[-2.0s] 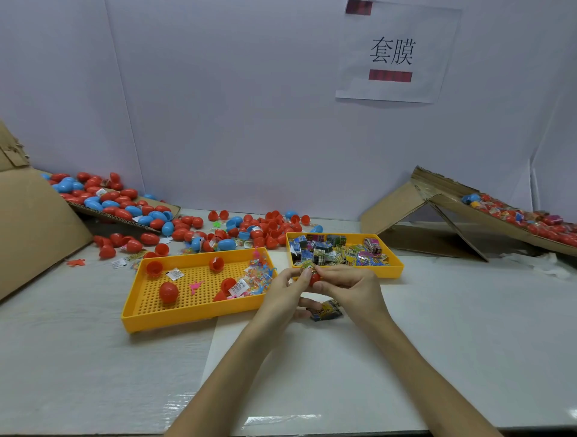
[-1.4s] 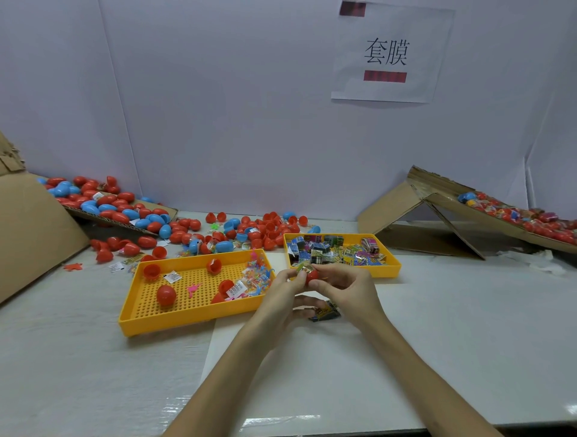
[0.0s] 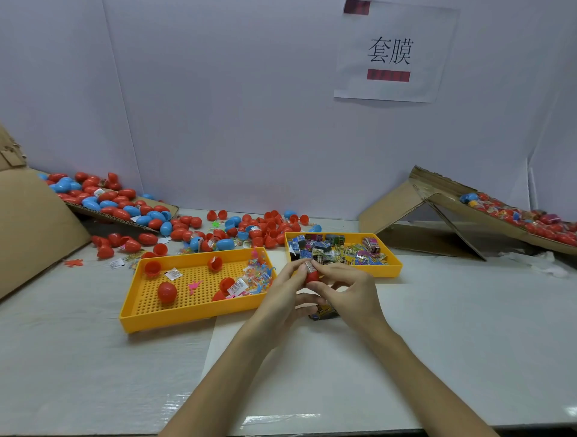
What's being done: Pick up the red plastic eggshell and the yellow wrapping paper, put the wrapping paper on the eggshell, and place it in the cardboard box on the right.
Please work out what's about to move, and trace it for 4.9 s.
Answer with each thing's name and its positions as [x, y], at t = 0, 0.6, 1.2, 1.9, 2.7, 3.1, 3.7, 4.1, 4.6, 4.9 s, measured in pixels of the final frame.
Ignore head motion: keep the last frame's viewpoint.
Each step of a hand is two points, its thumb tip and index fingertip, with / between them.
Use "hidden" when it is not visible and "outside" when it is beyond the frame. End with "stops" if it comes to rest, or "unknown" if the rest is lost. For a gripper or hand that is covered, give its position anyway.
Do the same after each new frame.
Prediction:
red plastic egg: [312, 276] [311, 278] [309, 273] [311, 271] [314, 274] [316, 274] [317, 274] [325, 264] [336, 250] [450, 160]
green printed wrapper: [309, 266] [308, 270] [306, 265] [305, 264] [314, 267] [319, 269] [321, 270] [331, 263] [340, 253] [457, 157]
left hand: [310, 262]/[320, 261] [308, 265]/[316, 261] [305, 266]/[316, 262] [307, 263]/[313, 256] [320, 268]/[320, 257] [318, 267]/[319, 259] [318, 269]/[325, 263] [316, 270]/[310, 255] [323, 310]/[331, 288] [327, 311]/[332, 287]
right hand: [309, 283]/[310, 260] [311, 284]/[308, 264] [311, 277]/[313, 257] [315, 275]/[313, 259] [326, 266]/[318, 259] [326, 267]/[324, 267] [325, 266]/[318, 271] [336, 262]/[328, 250] [342, 249]/[338, 250] [425, 174]/[412, 184]

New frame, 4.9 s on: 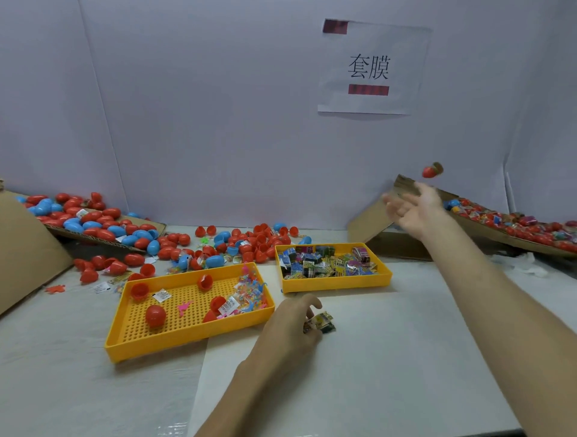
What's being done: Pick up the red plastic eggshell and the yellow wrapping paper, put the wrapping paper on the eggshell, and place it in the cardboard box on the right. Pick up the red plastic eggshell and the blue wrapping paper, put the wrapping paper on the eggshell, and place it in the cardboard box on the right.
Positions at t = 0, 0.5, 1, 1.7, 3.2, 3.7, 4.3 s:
red plastic egg: [431, 171] [447, 206] stops
yellow printed wrapper: [322, 320] [322, 320] [316, 317] [325, 297] [310, 302] [310, 304] [315, 301]
left hand: [321, 325]/[324, 301] [309, 320]/[317, 293] [313, 320]/[314, 295] [322, 302]/[316, 289] [302, 299]/[303, 299] [300, 296]/[307, 287] [309, 300]/[311, 292]
right hand: [408, 184]/[397, 194] [314, 302]/[314, 298] [316, 305]/[315, 296] [321, 293]/[324, 278] [311, 301]/[308, 291] [312, 292]/[308, 303] [315, 297]/[312, 305]

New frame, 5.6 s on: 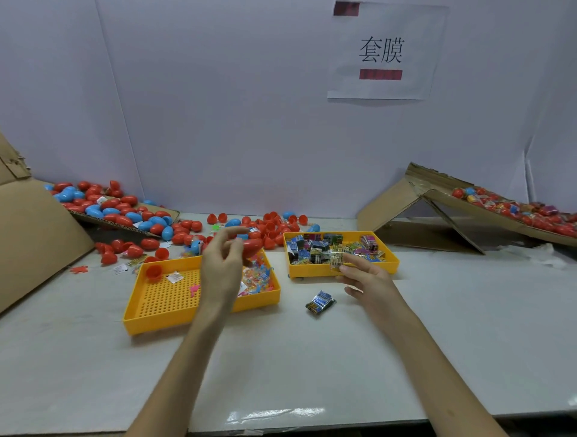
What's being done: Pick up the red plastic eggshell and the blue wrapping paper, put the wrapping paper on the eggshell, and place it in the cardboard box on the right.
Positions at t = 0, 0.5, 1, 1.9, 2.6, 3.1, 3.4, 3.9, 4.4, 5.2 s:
red plastic egg: [251, 247] [299, 265] [309, 279] [309, 279] [313, 280] [307, 282] [314, 276] [312, 274] [314, 275] [313, 279]
yellow printed wrapper: [335, 259] [333, 260] [327, 266] [325, 273] [327, 273] [319, 278] [327, 273] stops
left hand: [237, 234]/[249, 229] [314, 261]/[320, 257] [309, 273]/[313, 266] [301, 262]/[315, 268] [302, 260]/[317, 272] [296, 256]/[312, 272] [315, 263]/[326, 276] [312, 263]/[321, 262] stops
right hand: [338, 266]/[338, 253] [340, 269]/[334, 256] [334, 275]/[327, 260] [328, 273]/[323, 268] [329, 267]/[325, 269] [321, 277]/[321, 277] [328, 273]/[329, 271] [328, 274]/[326, 273] stops

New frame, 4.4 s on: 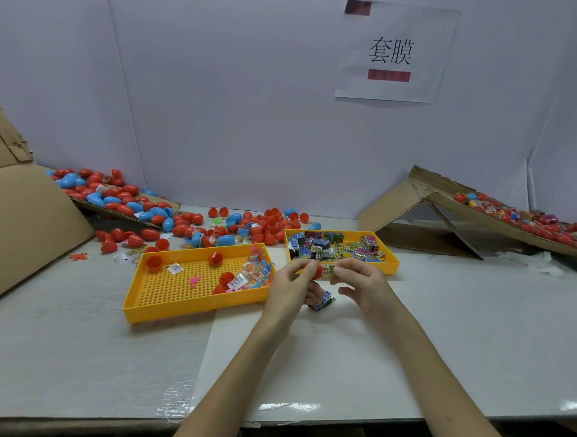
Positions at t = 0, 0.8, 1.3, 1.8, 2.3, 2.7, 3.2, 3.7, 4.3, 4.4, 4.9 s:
yellow printed wrapper: [327, 270] [326, 272] [327, 272] [327, 270] [329, 268] [329, 267] [328, 264] [326, 264] [318, 253] stops
left hand: [316, 260]/[322, 262] [319, 260]/[321, 261] [322, 267]/[320, 260] [325, 266]/[322, 259] [327, 265]/[321, 255] [330, 269]/[324, 263] [329, 266]/[324, 262] [320, 261]/[320, 264] [312, 258]/[315, 257] stops
right hand: [332, 270]/[330, 269] [328, 271]/[327, 271] [332, 271]/[328, 270] [332, 271]/[328, 270] [333, 270]/[329, 269] [332, 270]/[329, 269] [333, 272]/[330, 267] [326, 274]/[334, 263] [316, 274]/[326, 251] [320, 272]/[327, 251] [321, 270]/[325, 251]

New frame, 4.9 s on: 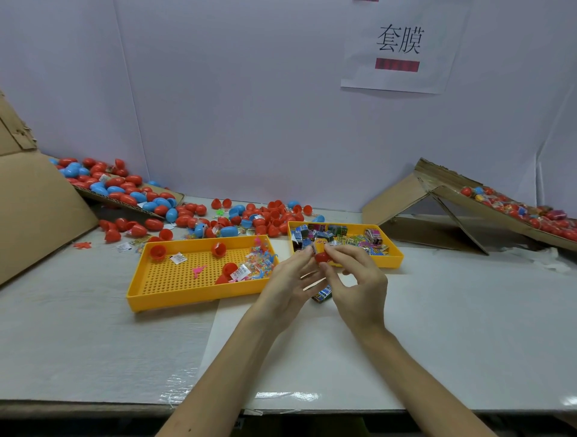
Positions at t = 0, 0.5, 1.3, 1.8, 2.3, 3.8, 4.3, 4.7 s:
red plastic egg: [321, 256] [320, 257] [316, 257] [316, 258] [316, 251] [308, 264] [308, 266] [331, 248]
yellow printed wrapper: [320, 246] [320, 247] [312, 250] [314, 252] [312, 258] [315, 263] [315, 265] [340, 250]
left hand: [315, 247]/[329, 249] [317, 248]/[332, 251] [310, 250]/[317, 243] [308, 251]/[315, 249] [306, 244]/[317, 255] [305, 241]/[319, 252] [302, 241]/[321, 252] [311, 244]/[322, 254]
right hand: [325, 262]/[329, 242] [326, 263]/[328, 245] [322, 262]/[324, 242] [322, 263]/[323, 241] [321, 263]/[325, 241] [319, 262]/[320, 253] [320, 263]/[320, 253] [345, 248]/[344, 245]

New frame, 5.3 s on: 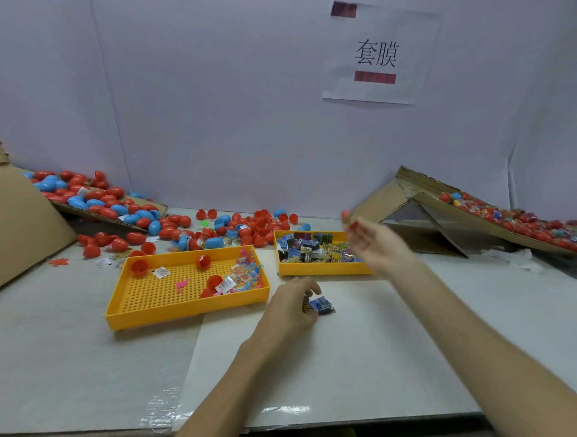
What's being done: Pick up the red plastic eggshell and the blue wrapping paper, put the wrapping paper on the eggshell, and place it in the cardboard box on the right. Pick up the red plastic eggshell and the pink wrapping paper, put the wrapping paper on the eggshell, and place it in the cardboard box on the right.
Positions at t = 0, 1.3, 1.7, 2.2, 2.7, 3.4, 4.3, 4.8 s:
blue printed wrapper: [321, 305] [321, 305] [321, 305] [321, 305] [318, 303] [329, 288] [312, 282] [309, 282]
left hand: [308, 307]/[320, 291] [311, 305]/[310, 283] [311, 306]/[310, 286] [311, 305]/[310, 286] [312, 305]/[311, 285] [310, 305]/[310, 284] [311, 278]/[315, 283] [303, 273]/[309, 280]
right hand: [356, 218]/[347, 214] [311, 295]/[311, 282] [316, 292]/[311, 281] [316, 290]/[312, 280] [317, 289]/[313, 279] [337, 274]/[334, 267] [313, 279]/[314, 271] [314, 279]/[313, 282]

